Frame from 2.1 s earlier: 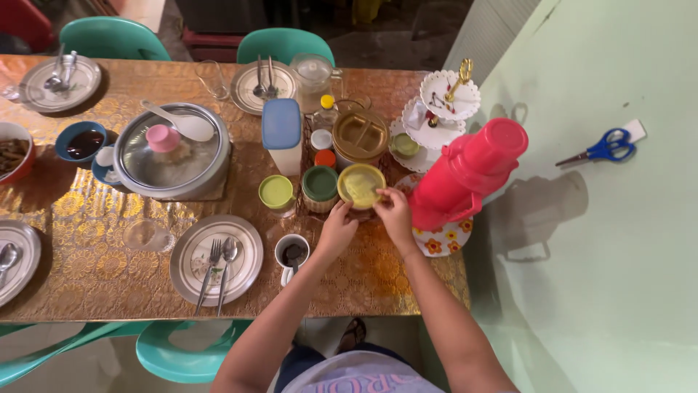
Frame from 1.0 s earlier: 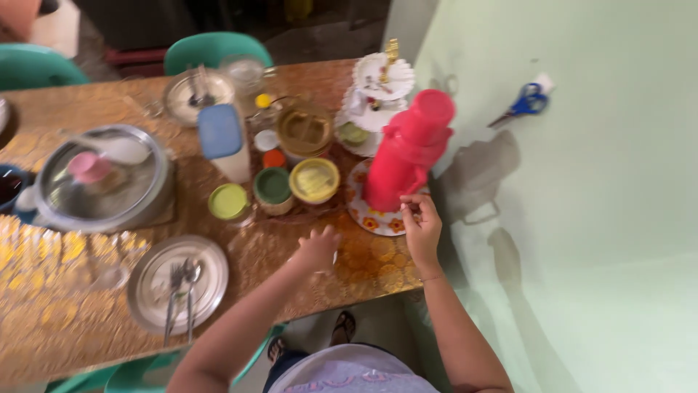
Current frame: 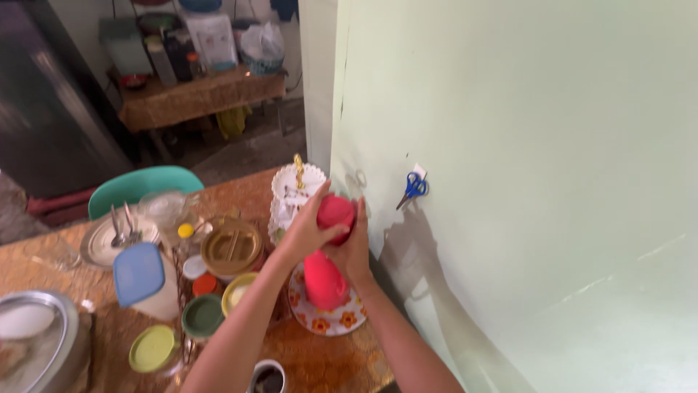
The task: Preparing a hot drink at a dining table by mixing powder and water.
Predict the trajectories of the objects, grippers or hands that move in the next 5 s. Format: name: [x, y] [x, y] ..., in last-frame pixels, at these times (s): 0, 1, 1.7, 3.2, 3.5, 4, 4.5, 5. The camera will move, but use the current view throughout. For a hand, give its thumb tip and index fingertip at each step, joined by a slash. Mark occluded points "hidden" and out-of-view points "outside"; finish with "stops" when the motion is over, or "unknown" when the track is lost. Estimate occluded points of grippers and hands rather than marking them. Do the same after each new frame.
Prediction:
red thermos cup cap: [337, 216] [338, 218] [347, 214] [241, 293] stops
left hand: [347, 230]/[327, 181] [339, 236]/[349, 194] [360, 182]/[335, 188] [282, 263]/[275, 226] [329, 233]/[319, 195] [339, 225]/[326, 192] [339, 198]/[313, 176] [350, 223]/[342, 198]
right hand: [315, 241]/[364, 198] [314, 243]/[368, 200] [336, 233]/[373, 186] [276, 278]/[283, 236] [334, 252]/[344, 223] [331, 250]/[359, 220] stops

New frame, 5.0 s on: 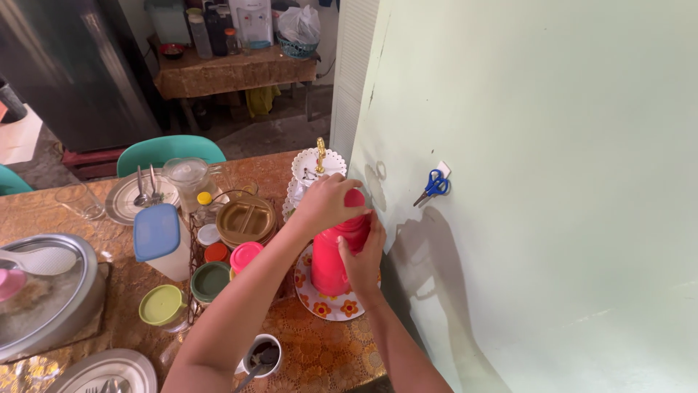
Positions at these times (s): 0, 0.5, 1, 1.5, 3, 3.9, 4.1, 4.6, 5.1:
red thermos flask: [338, 249] [337, 246] [340, 245] [340, 245] [337, 325] [332, 391] [337, 379] [333, 363] [312, 350]
red thermos stopper: [353, 201] [299, 201] [250, 248] [266, 246] [239, 247] stops
white mug: [263, 356] [263, 356] [263, 356] [263, 356] [263, 356] [280, 338] [280, 341] [249, 345] [232, 344]
left hand: [364, 211]/[359, 186] [317, 209]/[304, 184] [267, 255]/[252, 234] [293, 244]/[281, 220] [292, 324]/[305, 293] [266, 355]/[259, 350] [261, 349]/[256, 353] [218, 353]/[214, 356] [202, 351]/[196, 356]
right hand: [341, 239]/[373, 210] [311, 235]/[340, 200] [275, 269]/[283, 231] [328, 262]/[330, 244] [381, 329]/[386, 351] [362, 382]/outside [364, 368]/[367, 375] [350, 345]/[356, 345] [311, 337]/[326, 334]

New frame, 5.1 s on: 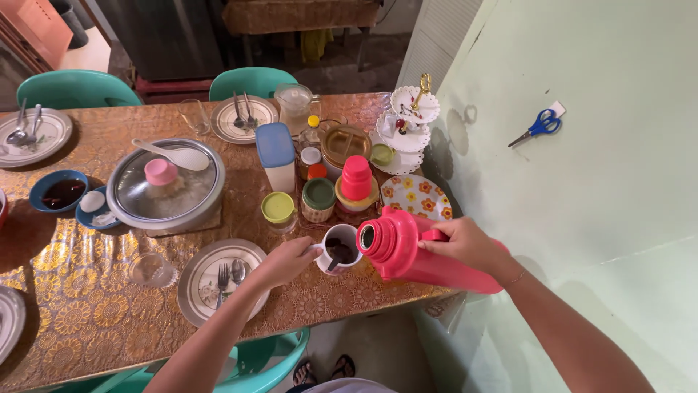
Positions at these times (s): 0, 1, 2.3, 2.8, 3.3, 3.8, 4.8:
red thermos flask: [425, 253] [447, 240] [455, 236] [456, 236] [457, 235] [458, 236] [419, 243]
right hand: [422, 244]/[431, 245] [413, 233]/[427, 230] [412, 234]/[427, 230] [414, 233]/[429, 228] [414, 234]/[429, 229] [414, 234]/[429, 230] [422, 232]/[432, 234]

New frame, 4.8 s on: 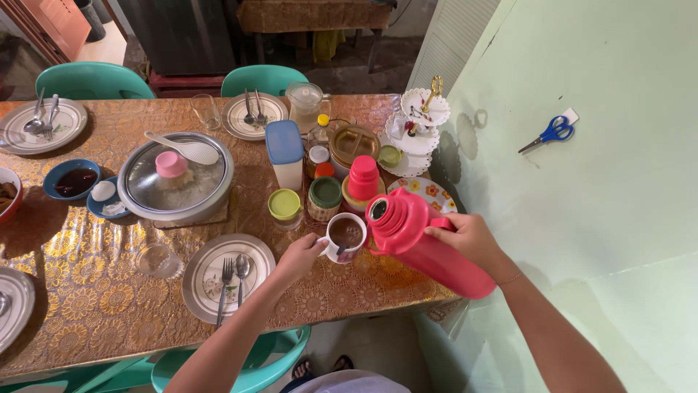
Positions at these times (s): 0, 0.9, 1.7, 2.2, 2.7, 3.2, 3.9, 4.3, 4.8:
red thermos flask: [425, 243] [418, 249] [441, 221] [470, 183] [461, 184] [471, 180] stops
red thermos stopper: [364, 167] [364, 167] [364, 167] [364, 167] [364, 167] [364, 167] [358, 172] [359, 169] [435, 134]
white mug: [345, 236] [326, 267] [332, 265] stops
left hand: [326, 241]/[322, 247] [314, 278]/[310, 284] [414, 235]/[406, 173] [460, 202]/[436, 145] [456, 200]/[426, 154] [455, 204]/[428, 153] [345, 175]/[332, 161] [350, 175]/[342, 165] [420, 137]/[418, 122]
right hand: [428, 232]/[439, 235] [453, 247]/[462, 263] [481, 229]/[486, 247] [513, 186]/[503, 209] [488, 183]/[486, 199] [500, 180]/[501, 176] [354, 176]/[358, 143] [355, 177]/[360, 149] [428, 147]/[443, 115]

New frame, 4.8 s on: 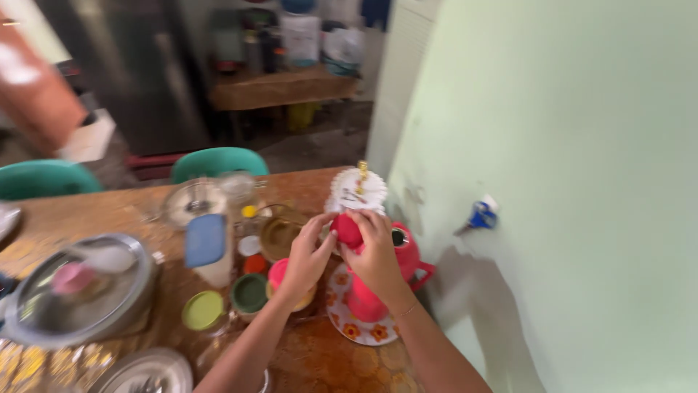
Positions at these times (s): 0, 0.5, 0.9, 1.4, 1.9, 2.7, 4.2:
red thermos stopper: [347, 229] [398, 235] [396, 239] [395, 240] [397, 242] [397, 243] [407, 239]
left hand: [334, 232]/[333, 215] [387, 234]/[387, 219] [386, 237]/[385, 223] [399, 264]/[382, 216] [358, 234]/[359, 214] [403, 261]/[404, 226] [299, 294]/[276, 261]
right hand: [340, 244]/[349, 212] [392, 245]/[403, 217] [389, 252]/[402, 221] [396, 274]/[408, 223] [418, 261]/[426, 228] [390, 266]/[419, 239] [300, 294]/[302, 262]

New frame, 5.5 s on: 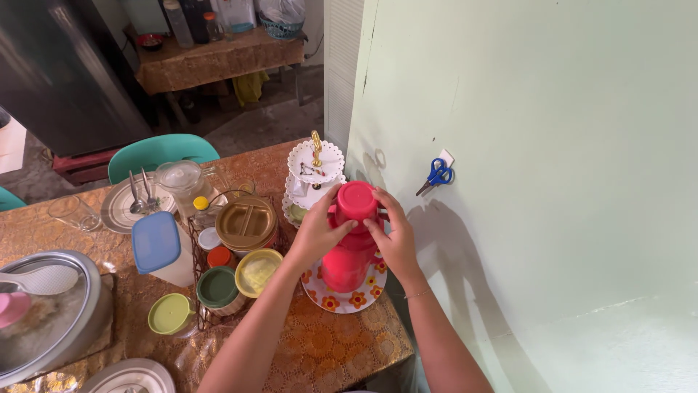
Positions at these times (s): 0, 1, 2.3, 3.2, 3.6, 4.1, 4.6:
red thermos flask: [347, 253] [347, 253] [349, 257] [342, 239] stops
white mug: [219, 375] [219, 375] [219, 375] [213, 380] [235, 355] [203, 366] outside
metal teaspoon: hidden hidden hidden outside [221, 386] [208, 366] outside
left hand: [356, 224]/[337, 183] [299, 200]/[287, 167] [370, 238]/[341, 173] [202, 372]/[204, 353] [236, 380]/[229, 379] [209, 382]/[203, 386] outside
right hand: [365, 219]/[373, 192] [398, 212]/[392, 199] [381, 226]/[385, 202] outside/[211, 386] [225, 386]/[210, 386] [216, 367]/[210, 370] outside/[114, 388]

